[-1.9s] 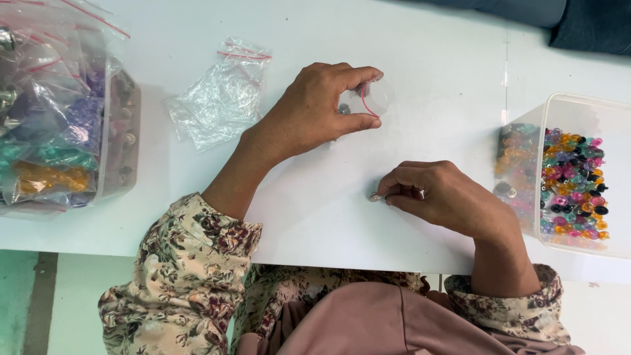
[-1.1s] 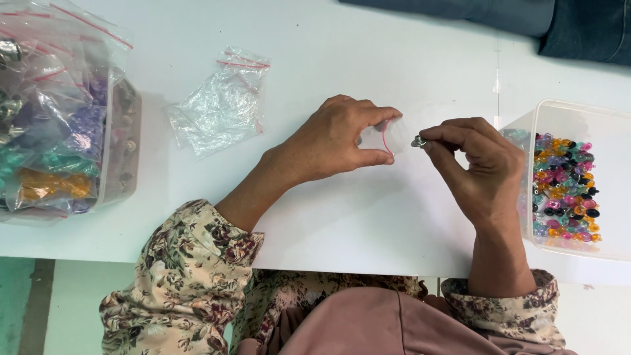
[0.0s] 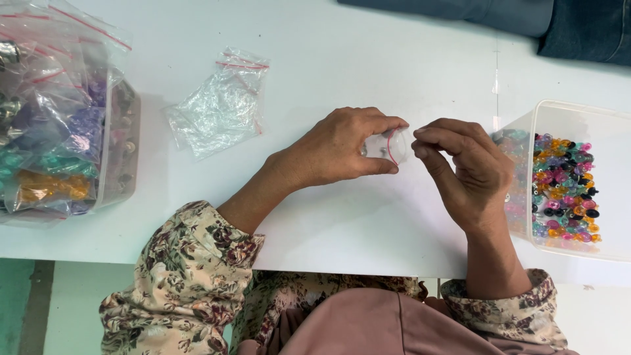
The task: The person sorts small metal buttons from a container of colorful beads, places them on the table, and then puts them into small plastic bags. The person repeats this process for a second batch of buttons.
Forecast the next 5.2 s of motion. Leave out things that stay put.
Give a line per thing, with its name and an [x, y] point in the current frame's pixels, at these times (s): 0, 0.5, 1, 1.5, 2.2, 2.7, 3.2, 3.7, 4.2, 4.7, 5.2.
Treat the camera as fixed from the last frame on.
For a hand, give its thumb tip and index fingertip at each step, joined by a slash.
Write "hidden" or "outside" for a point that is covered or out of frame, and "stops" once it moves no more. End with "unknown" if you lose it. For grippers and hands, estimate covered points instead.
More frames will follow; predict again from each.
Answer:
small clear zip bag with red seal: [386, 145] [385, 133] [377, 139] [414, 109] [422, 115] [417, 120] [421, 123] [407, 122] [423, 128] [423, 119] [414, 122]
left hand: [394, 173]/[403, 127] [389, 120]/[417, 100] [381, 99]/[415, 104] [402, 147]/[405, 106] [405, 141]/[411, 115] [406, 136]/[406, 130] [406, 126]/[404, 131] [400, 132]/[390, 135] [406, 140]/[401, 141] [404, 132]/[400, 134] [405, 133]/[402, 133]
right hand: [421, 144]/[422, 131] [406, 143]/[410, 121] [384, 158]/[386, 151] [409, 139]/[406, 128] [401, 142]/[408, 130] [425, 126]/[417, 134] [411, 136]/[414, 141] [419, 132]/[413, 134] [408, 138]/[408, 132] [405, 134]/[406, 134] [420, 126]/[409, 142]

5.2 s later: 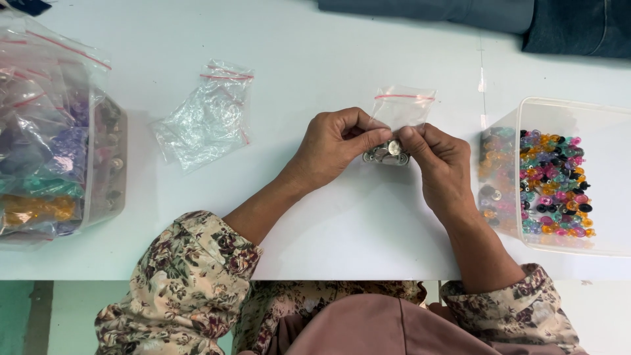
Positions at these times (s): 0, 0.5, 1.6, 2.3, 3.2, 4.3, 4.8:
small clear zip bag with red seal: [397, 123] [400, 129] [390, 132] [389, 141] [388, 146] [280, 119] outside
left hand: [388, 134]/[386, 134] [390, 139]/[387, 138] [386, 130]/[383, 131] [388, 140]/[385, 141] [387, 129]/[388, 130] [75, 140]/[54, 112] outside
right hand: [403, 127]/[394, 143] [416, 122]/[410, 131] [373, 158]/[376, 151] [408, 129]/[403, 125] [367, 159]/[371, 154] [286, 133]/[284, 130] outside

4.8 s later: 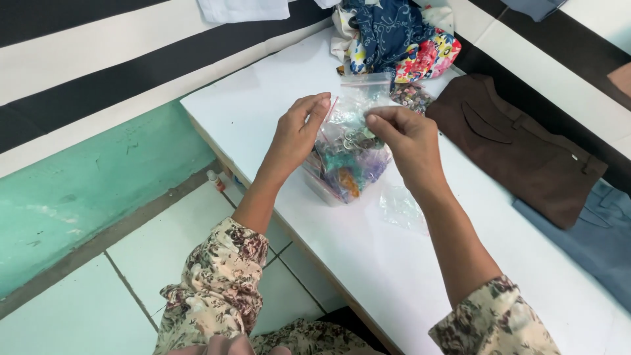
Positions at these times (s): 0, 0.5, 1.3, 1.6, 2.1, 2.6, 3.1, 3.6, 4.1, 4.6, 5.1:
small clear zip bag with red seal: [363, 110] [352, 119] hidden hidden hidden hidden hidden hidden hidden hidden hidden
round dark-rimmed metal button: hidden hidden hidden hidden hidden hidden hidden hidden outside [501, 304] [495, 302]
round dark metal button: hidden hidden hidden hidden hidden hidden hidden hidden outside [521, 317] [508, 311]
left hand: [327, 98]/[330, 95] [339, 107]/[309, 74] outside outside outside outside outside outside outside [495, 298]/[496, 296] [533, 304]/[532, 299]
right hand: [365, 117]/[365, 114] [374, 112]/[389, 85] outside outside outside outside outside outside outside [528, 327]/[527, 316] [549, 342]/[548, 331]

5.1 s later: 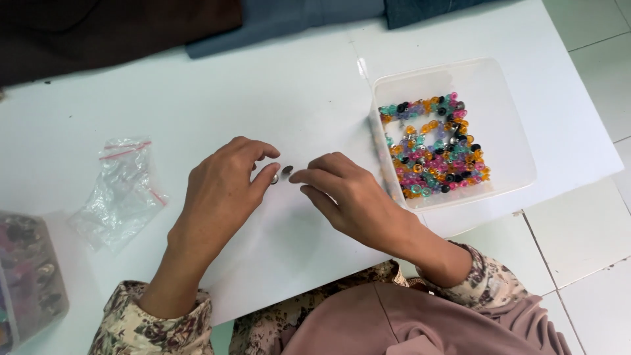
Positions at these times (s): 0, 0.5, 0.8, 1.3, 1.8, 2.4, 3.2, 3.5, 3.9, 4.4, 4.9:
round dark metal button: hidden hidden hidden hidden hidden hidden [322, 161] [307, 171] [303, 174] [296, 174] [296, 174]
round dark metal button: hidden hidden hidden hidden hidden hidden hidden [379, 155] [306, 174] stops
left hand: [273, 167]/[272, 158] [394, 117]/[398, 124] [379, 131]/[386, 134] [399, 127]/[406, 127] [402, 112]/[412, 109] [409, 110]/[417, 107] [317, 160]/[323, 160] [303, 171]/[304, 172] [298, 172]/[298, 168] [321, 166]/[322, 152] [393, 154]/[402, 159]
right hand: [305, 185]/[296, 180] [432, 138]/[422, 133] [423, 159]/[409, 151] [451, 157]/[436, 154] [400, 164]/[393, 156] [418, 145]/[412, 134] [420, 139]/[420, 142] [384, 155]/[387, 149] [308, 169]/[309, 168] [338, 191]/[331, 171] [442, 166]/[435, 156]

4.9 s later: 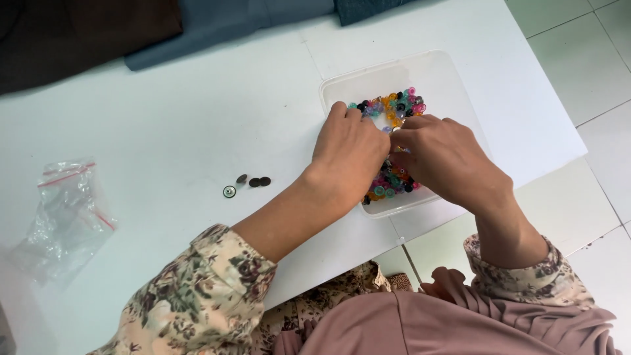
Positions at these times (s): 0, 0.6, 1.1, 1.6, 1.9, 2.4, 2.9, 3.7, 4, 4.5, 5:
round dark metal button: hidden hidden hidden [357, 155] [277, 195] [250, 206] [246, 204] [239, 200] stops
round dark metal button: hidden hidden hidden [382, 136] [328, 187] [257, 204] [258, 199] [260, 190] stops
left hand: [352, 155]/[361, 160] [351, 149]/[356, 152] [341, 148]/[349, 149] [349, 144]/[339, 156] [270, 190]/[277, 195] [243, 201]/[249, 202] [294, 185]/[304, 179] [352, 179]/[361, 188] [354, 172]/[362, 183] [349, 142]/[348, 154] [321, 154]/[311, 162]
right hand: [402, 164]/[394, 154] [395, 162]/[388, 150] [395, 156]/[388, 146] [393, 140]/[392, 132] [334, 191]/[333, 182] [259, 205]/[255, 200] [368, 180]/[343, 172] [395, 163]/[395, 176] [399, 171]/[381, 180] [380, 181]/[359, 191] [371, 185]/[364, 185]

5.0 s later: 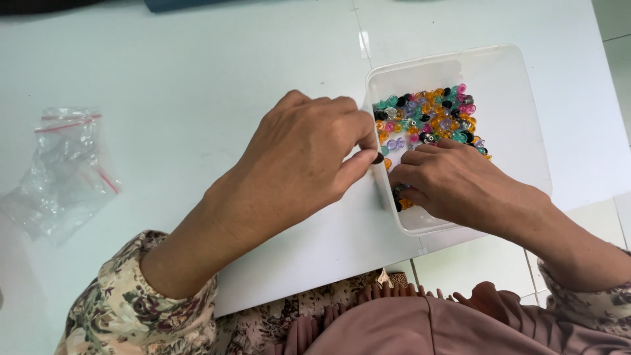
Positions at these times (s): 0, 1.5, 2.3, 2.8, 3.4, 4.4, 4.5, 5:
round dark metal button: hidden hidden hidden hidden hidden [435, 119] [440, 115] [321, 175]
left hand: [370, 150]/[356, 158] [333, 142]/[340, 131] [418, 109]/[422, 103] [419, 108]/[422, 104] [418, 116]/[426, 113] [426, 120]/[418, 118] [432, 117]/[423, 116] [308, 180]/[304, 182]
right hand: [404, 187]/[396, 185] [412, 179]/[398, 168] [484, 102]/[472, 94] [458, 142]/[458, 140] [441, 135]/[436, 130] [432, 126]/[425, 119] [435, 127]/[428, 120] [440, 169]/[423, 167]

